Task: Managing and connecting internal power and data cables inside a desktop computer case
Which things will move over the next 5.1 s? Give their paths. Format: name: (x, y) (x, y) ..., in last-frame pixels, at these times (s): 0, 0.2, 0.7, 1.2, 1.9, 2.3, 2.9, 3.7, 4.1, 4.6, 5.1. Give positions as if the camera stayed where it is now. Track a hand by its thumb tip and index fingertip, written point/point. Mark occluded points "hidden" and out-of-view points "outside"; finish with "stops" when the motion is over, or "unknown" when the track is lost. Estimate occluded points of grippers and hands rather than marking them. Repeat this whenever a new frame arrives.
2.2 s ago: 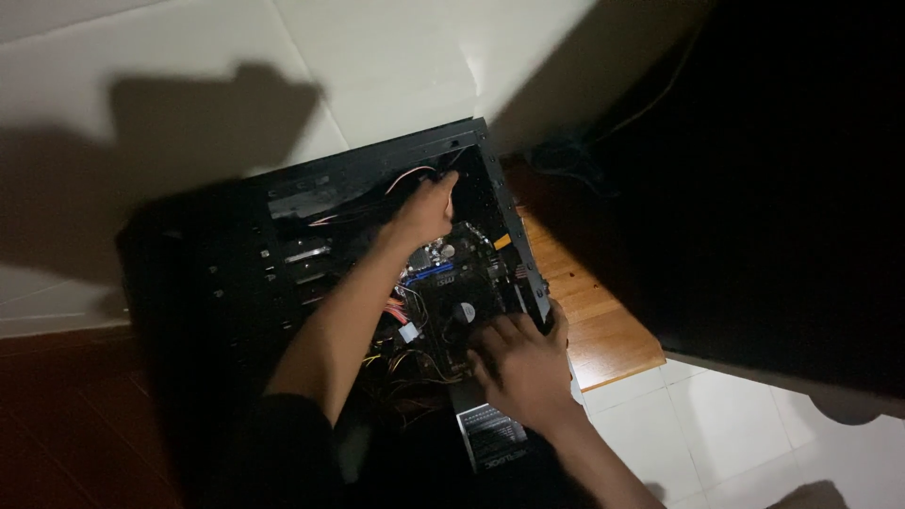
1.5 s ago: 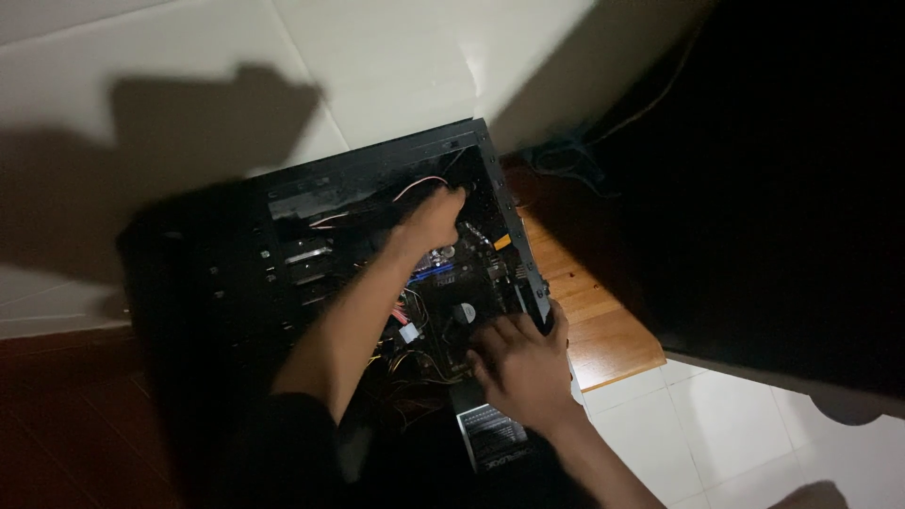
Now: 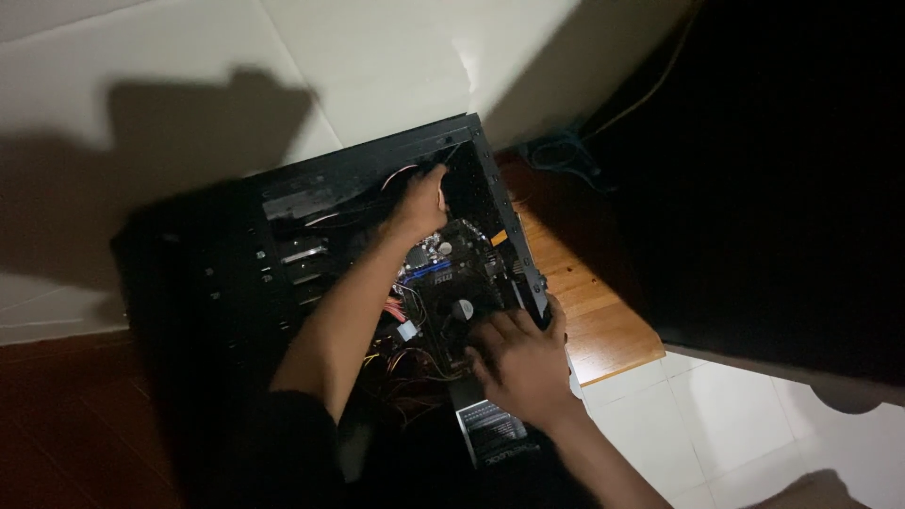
thin red and white wire bundle: (404, 168) (406, 169) (410, 169) (419, 170) (413, 169) (416, 167) (419, 174) (424, 190) (382, 197) (406, 196) (422, 184)
left hand: (438, 216)/(447, 167) (441, 216)/(447, 167) (441, 219)/(451, 172) (445, 224)/(457, 177) (442, 224)/(456, 173) (442, 222)/(457, 171) (444, 224)/(459, 182) (430, 211)/(421, 156) (407, 204)/(374, 192) (409, 202)/(407, 182) (439, 201)/(443, 179)
right hand: (472, 354)/(479, 338) (472, 352)/(480, 339) (472, 352)/(479, 339) (471, 352)/(478, 339) (471, 353)/(479, 339) (472, 352)/(481, 342) (471, 353)/(480, 341) (463, 220)/(450, 193) (475, 381)/(467, 354) (493, 421)/(495, 401) (495, 425)/(491, 399)

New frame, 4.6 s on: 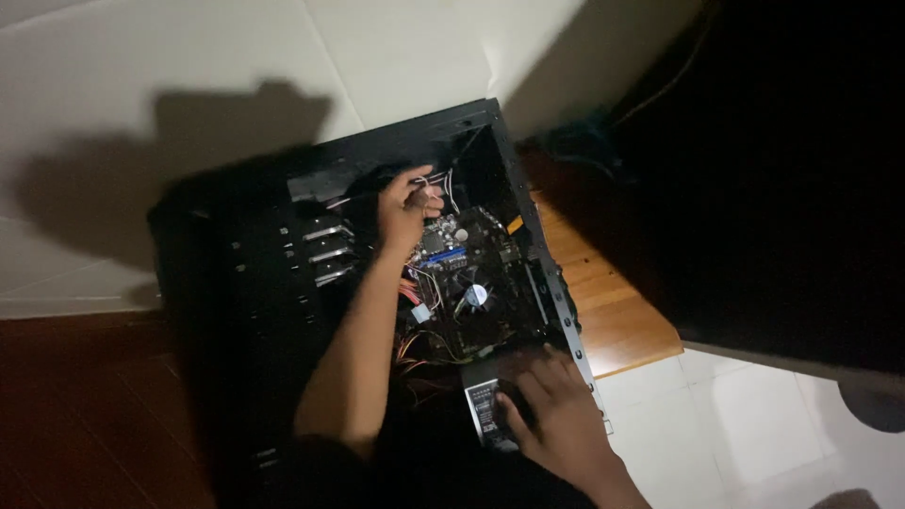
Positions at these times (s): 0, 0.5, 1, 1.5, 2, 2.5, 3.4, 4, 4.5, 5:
thin red and white wire bundle: (427, 181) (443, 170) (433, 148) (427, 158) (431, 162) (431, 160) (433, 169) stops
left hand: (430, 186)/(428, 167) (459, 187)/(464, 165) (461, 199)/(478, 159) (455, 211)/(470, 169) (462, 213)/(472, 159) (460, 211)/(470, 154) (461, 215)/(476, 169) (462, 219)/(473, 171) (461, 215)/(468, 164) (462, 219)/(471, 171)

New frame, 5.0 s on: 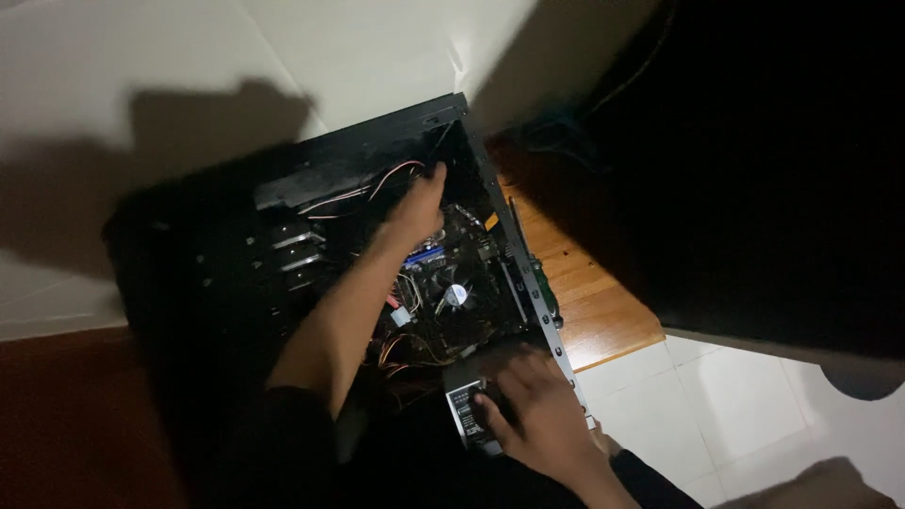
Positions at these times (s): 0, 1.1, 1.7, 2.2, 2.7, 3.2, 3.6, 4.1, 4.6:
right hand: (481, 399)/(484, 375) (481, 397)/(497, 392) (480, 397)/(485, 378) (481, 398)/(486, 377) (481, 395)/(493, 387) (480, 399)/(492, 385) (481, 398)/(488, 383) stops

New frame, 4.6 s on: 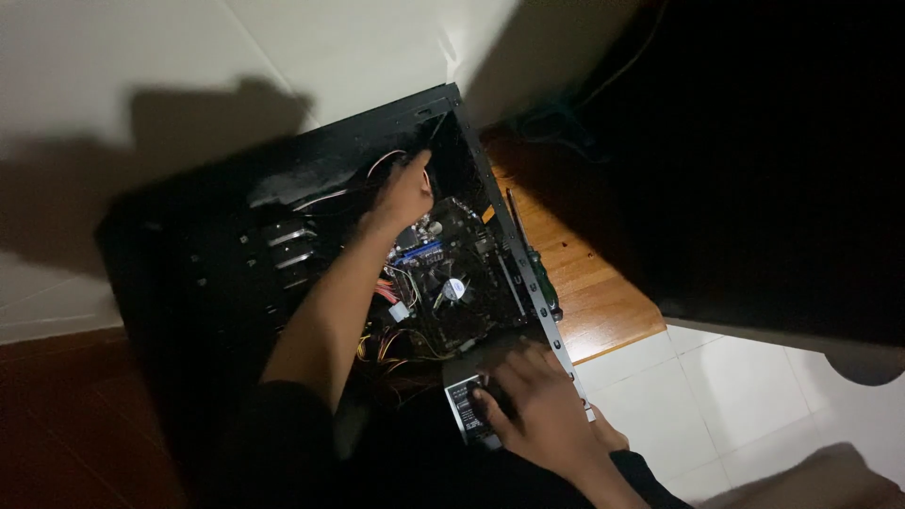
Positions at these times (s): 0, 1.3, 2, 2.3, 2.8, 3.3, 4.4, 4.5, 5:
thin red and white wire bundle: (389, 156) (395, 166) (391, 166) (390, 167) (392, 162) (394, 172) (391, 173) (393, 169) (379, 185)
left hand: (425, 194)/(429, 151) (433, 206)/(437, 165) (435, 211)/(429, 159) (437, 208)/(429, 158) (436, 211)/(430, 161) (436, 224)/(434, 164) (439, 212)/(428, 155) (440, 212)/(430, 155) (404, 245)/(399, 201)

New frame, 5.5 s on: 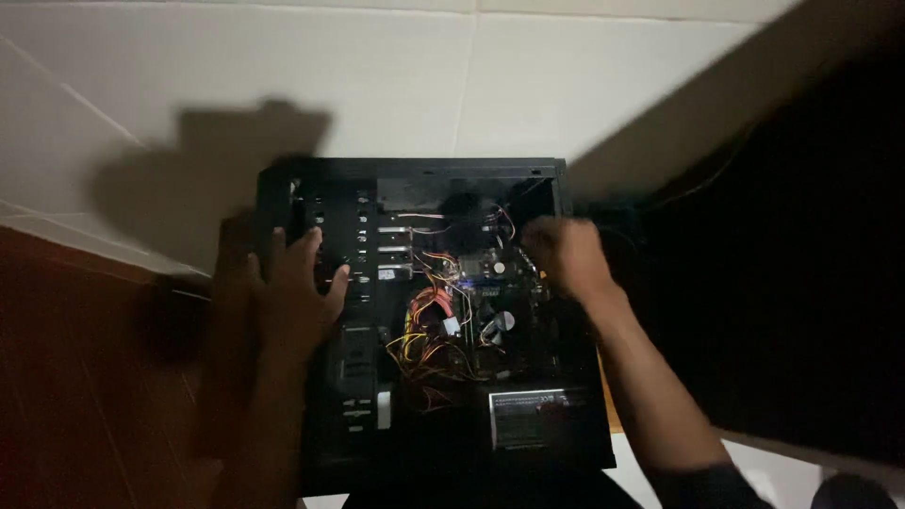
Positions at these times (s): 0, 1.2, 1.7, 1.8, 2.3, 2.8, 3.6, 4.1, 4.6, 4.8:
thin red and white wire bundle: (488, 212) (487, 205) (486, 206) (486, 211) (478, 212) (473, 218) (475, 216) (469, 217) (462, 215) (459, 214)
left hand: (348, 273)/(320, 239) (337, 264)/(310, 235) (478, 263)/(477, 241) (475, 258)/(470, 245) (474, 225)/(477, 221) (473, 222)/(468, 206) (473, 231)/(465, 230) (469, 223)/(468, 227) (452, 211)/(450, 209) (451, 210)/(448, 209)
right hand: (529, 244)/(526, 246) (480, 244)/(479, 244) (490, 293)/(491, 297) (487, 274)/(487, 282) (495, 227)/(499, 236) (503, 219)/(503, 225) (512, 213)/(516, 215) (499, 227)/(508, 228) (503, 224)/(508, 216) (505, 220)/(510, 215)

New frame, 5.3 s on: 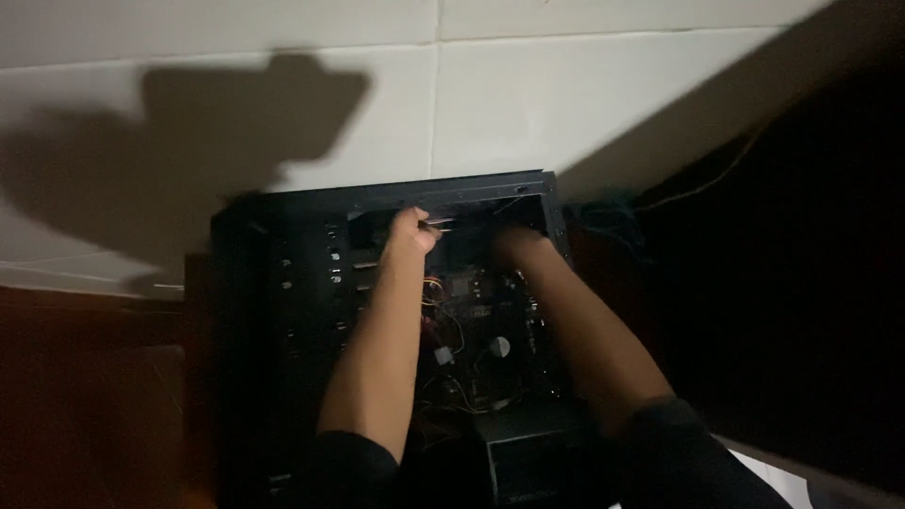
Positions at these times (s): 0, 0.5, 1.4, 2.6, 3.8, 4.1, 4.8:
thin red and white wire bundle: (441, 223) (469, 233) (453, 234) stops
multicolored power cable bundle with white connector: (431, 332) (431, 332) (431, 332) (413, 355) (427, 334) (423, 332) (414, 349)
left hand: (422, 213)/(418, 216) (445, 242)/(445, 237) (290, 371)/(263, 345) (382, 394)/(392, 378) (403, 328)/(405, 335) (400, 317)/(407, 326) (413, 376)/(418, 365)
right hand: (497, 251)/(502, 247) (488, 247)/(492, 251) (523, 314)/(511, 291) (436, 362)/(432, 349) (425, 356)/(418, 343) (427, 368)/(420, 363) (419, 362)/(416, 355)

